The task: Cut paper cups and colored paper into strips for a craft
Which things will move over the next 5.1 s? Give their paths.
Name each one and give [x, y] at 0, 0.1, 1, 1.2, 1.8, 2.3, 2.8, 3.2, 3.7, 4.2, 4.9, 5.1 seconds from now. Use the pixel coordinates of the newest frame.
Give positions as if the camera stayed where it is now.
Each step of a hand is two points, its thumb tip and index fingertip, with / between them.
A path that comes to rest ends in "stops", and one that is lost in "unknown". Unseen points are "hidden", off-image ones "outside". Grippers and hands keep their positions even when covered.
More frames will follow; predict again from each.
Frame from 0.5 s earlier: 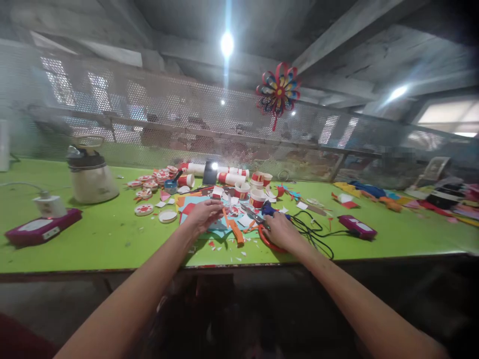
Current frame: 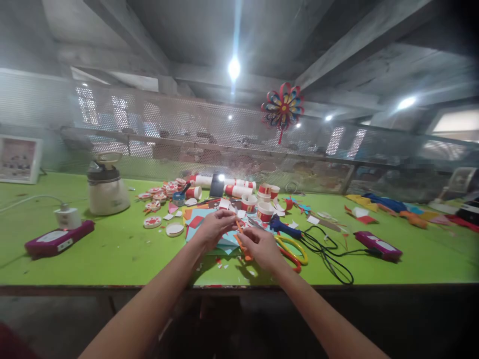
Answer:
pointed orange paper strip: [239, 227] [239, 224] [241, 224] [244, 224] [250, 233] [250, 233] [255, 228] [254, 230] [250, 228] [251, 249] [251, 254] [245, 242]
left hand: [240, 218]/[235, 216] [240, 217]/[235, 215] [241, 220]/[233, 218] [243, 224]/[237, 219] [252, 240]/[247, 242] [250, 243]/[246, 245] [250, 250]/[248, 251] [249, 232]/[248, 239] [252, 240]/[246, 244] [250, 255]/[248, 257] [255, 238]/[251, 242] [248, 231]/[245, 234]
right hand: [238, 235]/[238, 235] [237, 232]/[237, 234] [246, 226]/[245, 226] [250, 224]/[248, 223] [250, 224]/[246, 222] [251, 222]/[247, 220] [255, 221]/[251, 218] [253, 222]/[249, 220] [249, 224]/[245, 224] [255, 244]/[262, 250] [250, 253]/[251, 267] [270, 246]/[271, 253]

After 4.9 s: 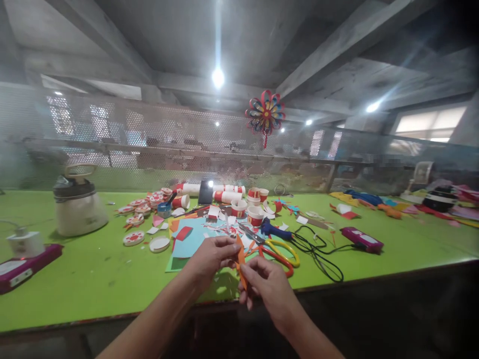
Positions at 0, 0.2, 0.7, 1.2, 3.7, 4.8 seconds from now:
scissors with red and yellow handles: [265, 242] [265, 242] [260, 244] [267, 236] outside outside
pointed orange paper strip: [242, 263] [235, 250] [229, 245] [230, 250] outside outside
left hand: [245, 246]/[241, 250] [237, 239]/[235, 242] [232, 234]/[229, 236] [229, 233]/[226, 239] [245, 322]/[239, 342] [244, 315]/[239, 334]
right hand: [240, 262]/[243, 278] [261, 252]/[263, 260] [268, 253]/[265, 244] [271, 249]/[264, 239] outside outside

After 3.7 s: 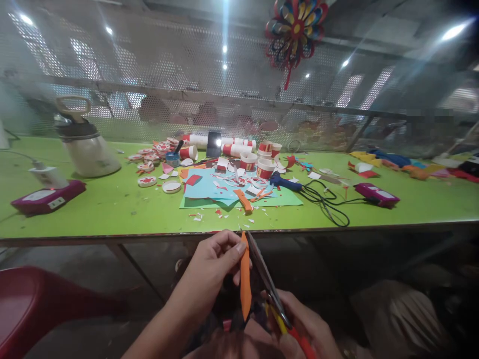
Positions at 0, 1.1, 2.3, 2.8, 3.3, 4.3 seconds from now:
scissors with red and yellow handles: [274, 297] [273, 298] hidden hidden [283, 298] [312, 251]
pointed orange paper strip: [245, 276] [248, 277] [250, 279] [250, 278] [249, 283] [241, 255]
left hand: [253, 245]/[247, 258] [252, 240]/[246, 253] [254, 241]/[248, 254] [255, 242]/[249, 255] [255, 249]/[249, 261] [214, 254]/[237, 259]
right hand: [281, 330]/[262, 303] [270, 327]/[259, 304] unknown

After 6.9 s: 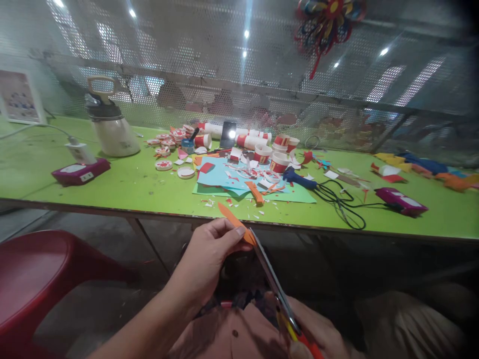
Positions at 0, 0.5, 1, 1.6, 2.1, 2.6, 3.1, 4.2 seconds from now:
pointed orange paper strip: [237, 223] [236, 223] [230, 221] [228, 198] [235, 182] [240, 176] [240, 161] [246, 165]
left hand: [251, 228]/[247, 238] [250, 227]/[248, 240] [243, 223]/[245, 232] [236, 199]/[232, 208] [239, 183]/[239, 191] [247, 171]/[244, 182] [248, 157]/[240, 167] [188, 130]/[186, 134]

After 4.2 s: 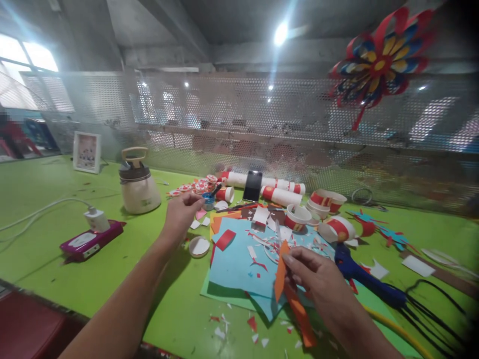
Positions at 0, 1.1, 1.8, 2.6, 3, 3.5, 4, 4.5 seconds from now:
pointed orange paper strip: [281, 270] [283, 264] [281, 268] [281, 272] [280, 271] [282, 268] [287, 264] [268, 251]
left hand: [206, 201]/[204, 203] [227, 220]/[227, 219] [237, 184]/[235, 179] [250, 179]/[248, 175] [249, 184]/[247, 180] [251, 182]/[252, 181] [302, 261]/[293, 266] [278, 251]/[270, 253]
right hand: [281, 254]/[284, 270] [285, 249]/[290, 265] [281, 251]/[287, 269] [282, 255]/[286, 272] [281, 253]/[285, 272] [283, 251]/[288, 269] [290, 248]/[291, 262] [286, 245]/[283, 254]

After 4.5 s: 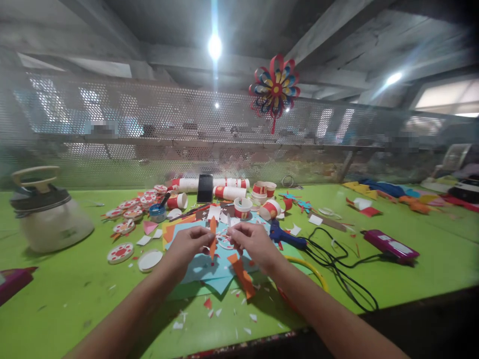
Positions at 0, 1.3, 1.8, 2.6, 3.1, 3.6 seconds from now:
scissors with red and yellow handles: [292, 267] [284, 265] [279, 267] [270, 249] [287, 248] [287, 248]
pointed orange paper strip: [213, 239] [204, 236] [208, 240] [215, 245] [223, 254] [223, 252]
left hand: [220, 236]/[215, 241] [210, 236]/[206, 237] [213, 237]/[210, 240] [221, 240]/[216, 250] [229, 247]/[225, 256] [226, 247]/[221, 257]
right hand: [226, 230]/[226, 239] [300, 281]/[295, 267] [309, 291]/[287, 264] [270, 249]/[265, 248] [216, 233]/[222, 242] [223, 221]/[225, 233]

